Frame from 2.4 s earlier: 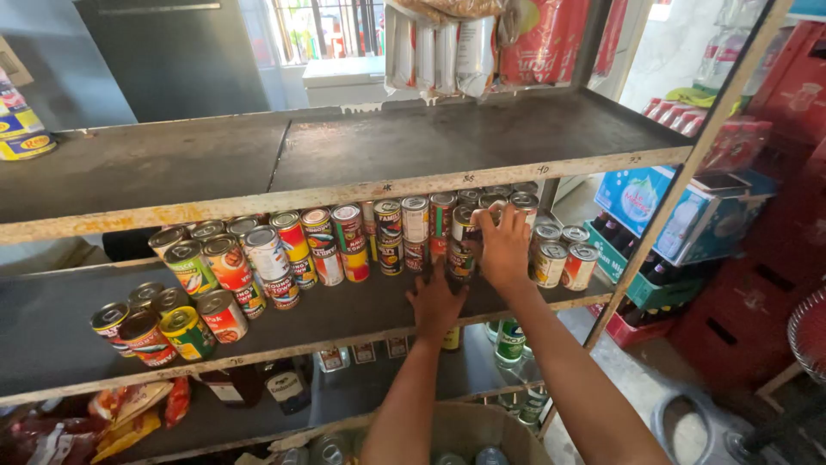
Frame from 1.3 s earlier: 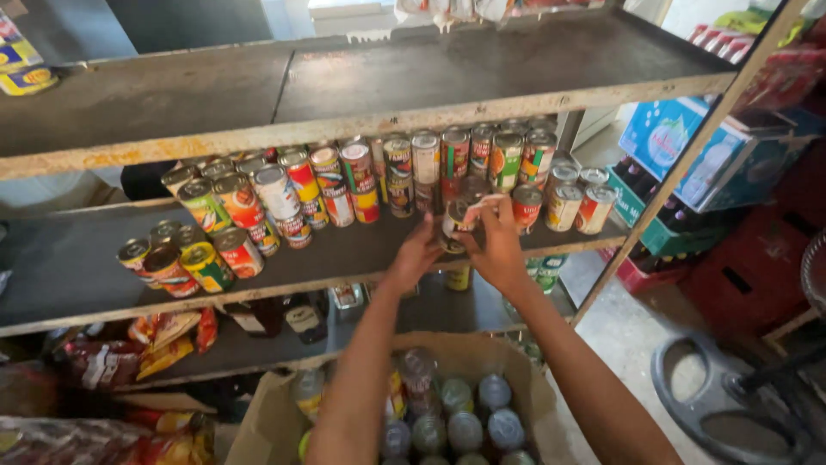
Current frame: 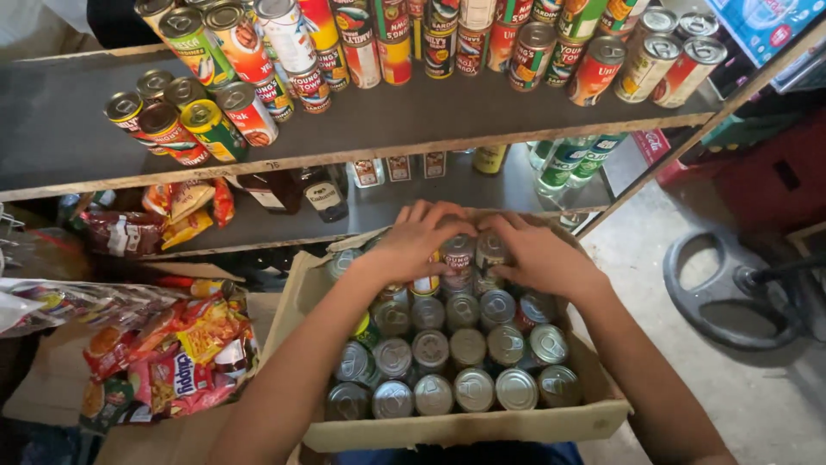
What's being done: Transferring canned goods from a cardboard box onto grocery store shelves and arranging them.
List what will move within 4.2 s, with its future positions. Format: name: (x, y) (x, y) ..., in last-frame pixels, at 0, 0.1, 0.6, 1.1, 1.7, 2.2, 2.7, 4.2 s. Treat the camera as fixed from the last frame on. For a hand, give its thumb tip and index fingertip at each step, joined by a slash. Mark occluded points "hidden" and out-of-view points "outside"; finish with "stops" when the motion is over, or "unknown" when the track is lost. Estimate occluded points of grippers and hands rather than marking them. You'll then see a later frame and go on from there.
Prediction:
red Uni-Pak can: (595, 71) (595, 71) (595, 71) (595, 71) (609, 66) (540, 102) (525, 100) (460, 29)
red Young's Town sardine can: (529, 57) (529, 57) (529, 57) (529, 57) (529, 57) (529, 57) (534, 61) (464, 111)
green and orange can: (581, 15) (581, 15) (581, 15) (581, 15) (581, 15) (581, 15) (581, 15) outside
left hand: (446, 276)/(471, 232) (445, 278)/(471, 230) (444, 279)/(472, 223) (453, 276)/(487, 216) (547, 141)/(537, 101) (535, 133)/(525, 77) (518, 130)/(504, 85) (565, 141)/(548, 105)
right hand: (496, 272)/(485, 225) (495, 277)/(487, 230) (496, 265)/(485, 240) (514, 237)/(510, 211) (588, 99)/(629, 54) (519, 135)/(544, 105) (536, 82)/(554, 54) (593, 16)/outside

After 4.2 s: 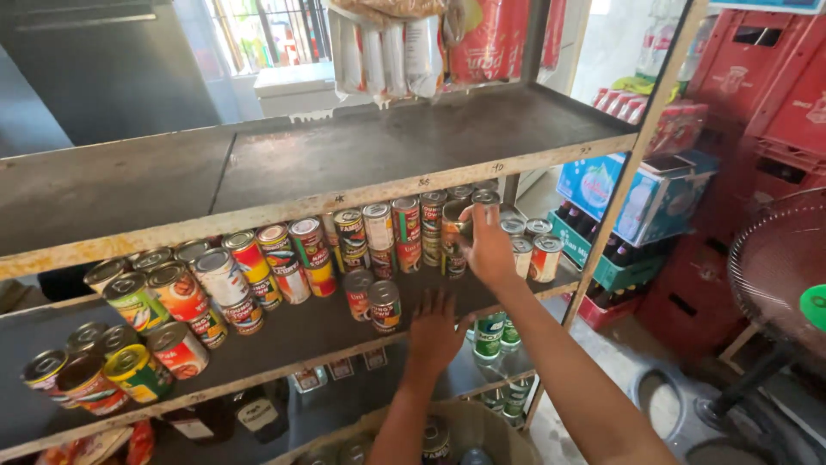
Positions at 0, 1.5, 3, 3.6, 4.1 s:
red Young's Town sardine can: (385, 306) (364, 309) (297, 328) (306, 324) (306, 324)
green and orange can: (456, 226) (399, 300) (330, 318) (336, 309) (336, 309)
red Young's Town sardine can: (453, 262) (422, 291) (372, 310) stops
red and green sardine can: (487, 203) (487, 203) (487, 203) (487, 203) (481, 219)
left hand: (469, 317)/(449, 292) (418, 310)/(399, 287) (348, 312)/(346, 307) (432, 269)/(428, 249) (469, 302)/(448, 283)
right hand: (454, 237)/(468, 215) (429, 295)/(435, 283) (424, 351)/(410, 318) (471, 260)/(460, 252) (486, 228)/(488, 206)

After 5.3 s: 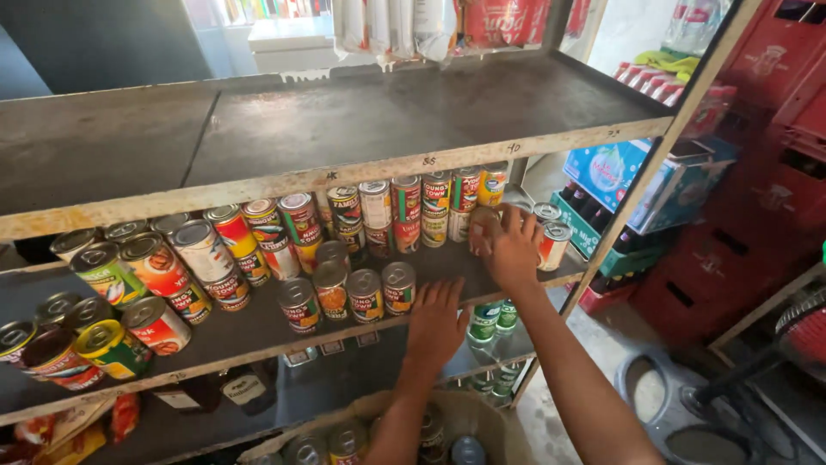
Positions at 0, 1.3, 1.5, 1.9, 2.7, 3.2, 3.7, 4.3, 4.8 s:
red Uni-Pak can: (484, 232) (409, 262) stops
cream and yellow Young's Town can: hidden (513, 260) (472, 280) (457, 280) stops
red and white Uni-Pak can: (552, 247) (552, 247) (552, 247) (554, 236) (479, 269) (447, 266) stops
dark green can with yellow stripe: (546, 216) (546, 216) (546, 216) (546, 216) (546, 216) (545, 225) (543, 242) (484, 275) (461, 270)
left hand: (468, 308)/(459, 278) (468, 333)/(473, 291) (473, 333)/(490, 309) (471, 336)/(490, 308) (478, 330)/(501, 298) (542, 274)/(534, 235) (538, 285)/(552, 237) (479, 287)/(482, 252) (532, 311)/(523, 259)
right hand: (478, 237)/(487, 215) (511, 263)/(510, 245) (474, 278)/(481, 266) (533, 244)/(535, 222) (485, 271)/(487, 261) (547, 240)/(550, 209) (535, 250)/(550, 243) (486, 286)/(499, 262) (528, 262)/(549, 225)

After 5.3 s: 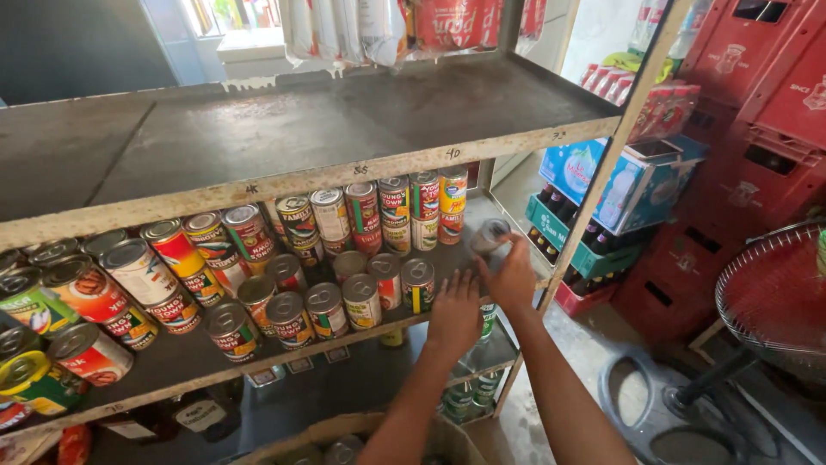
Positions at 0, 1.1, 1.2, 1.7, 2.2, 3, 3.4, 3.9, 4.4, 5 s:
red Young's Town sardine can: (290, 319) (290, 319) (290, 319) (290, 319) (290, 319) (290, 319) (275, 317) (276, 315) (249, 332) outside
red and green sardine can: (327, 311) (327, 311) (327, 311) (300, 314) (324, 451) (382, 460) outside stops
white-label can: (490, 242) (430, 278) (423, 282) stops
left hand: (478, 311)/(473, 277) (348, 327)/(351, 296) (317, 327)/(294, 287) (306, 345)/(274, 282) outside/(314, 378) outside/(370, 434) (306, 380)/(287, 330) (290, 356)/(264, 319) (198, 375)/(205, 345) outside
right hand: (476, 257)/(505, 236) (376, 292)/(368, 272) (348, 317)/(328, 288) (301, 328)/(306, 277) outside/(321, 419) (384, 459)/(368, 431) (264, 343)/(250, 306) (267, 334)/(264, 299) (235, 350)/(244, 290) outside

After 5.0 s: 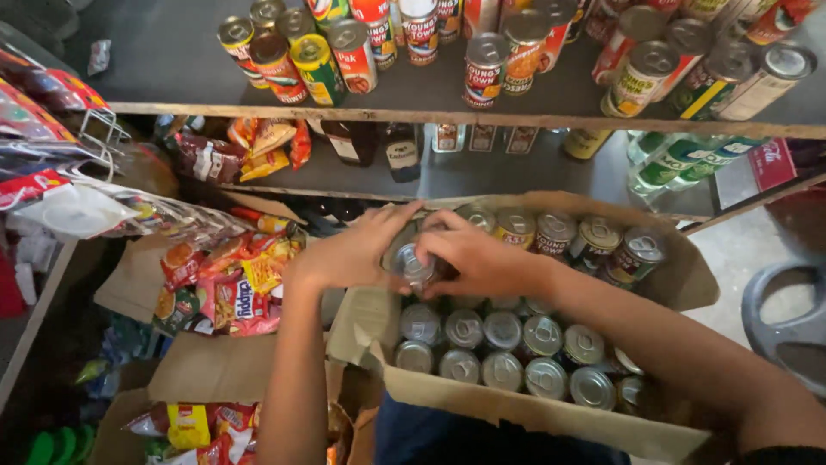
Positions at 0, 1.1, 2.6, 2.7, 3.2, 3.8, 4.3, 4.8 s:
red Young's Town sardine can: (484, 70) (493, 55) (476, 277) (477, 273) (465, 257) (487, 265) stops
green and orange can: (521, 53) (521, 53) (521, 53) (521, 53) (521, 53) (521, 53) (535, 53) (599, 64)
red Young's Town sardine can: (416, 266) hidden hidden hidden hidden hidden hidden (449, 277)
left hand: (405, 293)/(417, 201) (516, 88)/(464, 37) (461, 290)/(457, 200) (461, 286)/(458, 199) (468, 281)/(464, 182) (560, 74)/(493, 11) (536, 85)/(504, 36) (599, 108)/(582, 27)
right hand: (430, 300)/(429, 264) (545, 83)/(564, 49) (493, 305)/(461, 267) (492, 298)/(463, 258) (498, 256)/(487, 246) (536, 119)/(548, 96) (533, 139)/(547, 97) (654, 64)/(600, 55)

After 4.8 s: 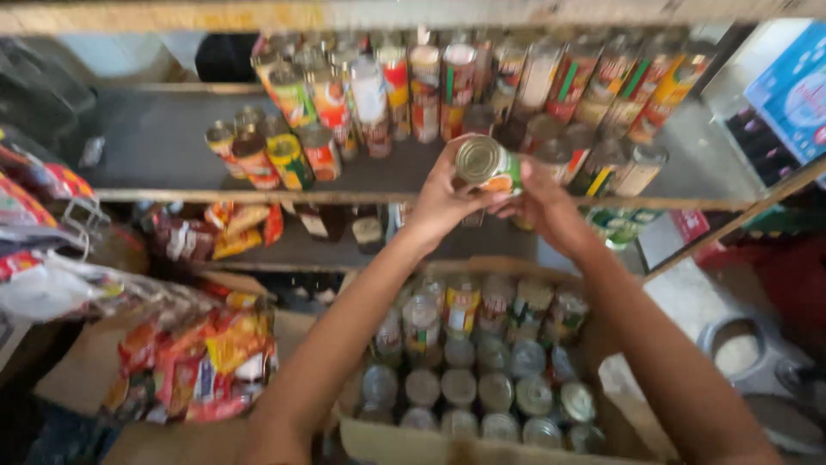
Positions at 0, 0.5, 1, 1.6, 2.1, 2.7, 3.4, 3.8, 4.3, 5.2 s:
green and orange can: (490, 167) (478, 336) (454, 335) (466, 347) stops
cream and yellow Young's Town can: (551, 158) (551, 158) (551, 158) (543, 191) (543, 187) (544, 180) (498, 342) (508, 346) stops
dark green can with yellow stripe: (598, 169) (598, 169) (598, 169) (598, 169) (598, 169) (598, 169) (598, 169) (598, 169) (602, 186) (582, 300)
left hand: (501, 196)/(481, 140) (435, 359)/(449, 286) (436, 370)/(447, 293) (512, 271)/(510, 201) (519, 254)/(516, 200) (519, 245)/(513, 225) (471, 346)/(460, 332) (486, 337)/(485, 309) (567, 255)/(570, 197) (528, 339)/(535, 298)
right hand: (533, 164)/(500, 158) (474, 322)/(457, 294) (463, 359)/(449, 322) (532, 227)/(531, 187) (526, 200)/(547, 175) (538, 195)/(563, 172) (505, 369)/(524, 336) (537, 315)/(539, 287) (591, 219)/(615, 169) (596, 290)/(600, 265)

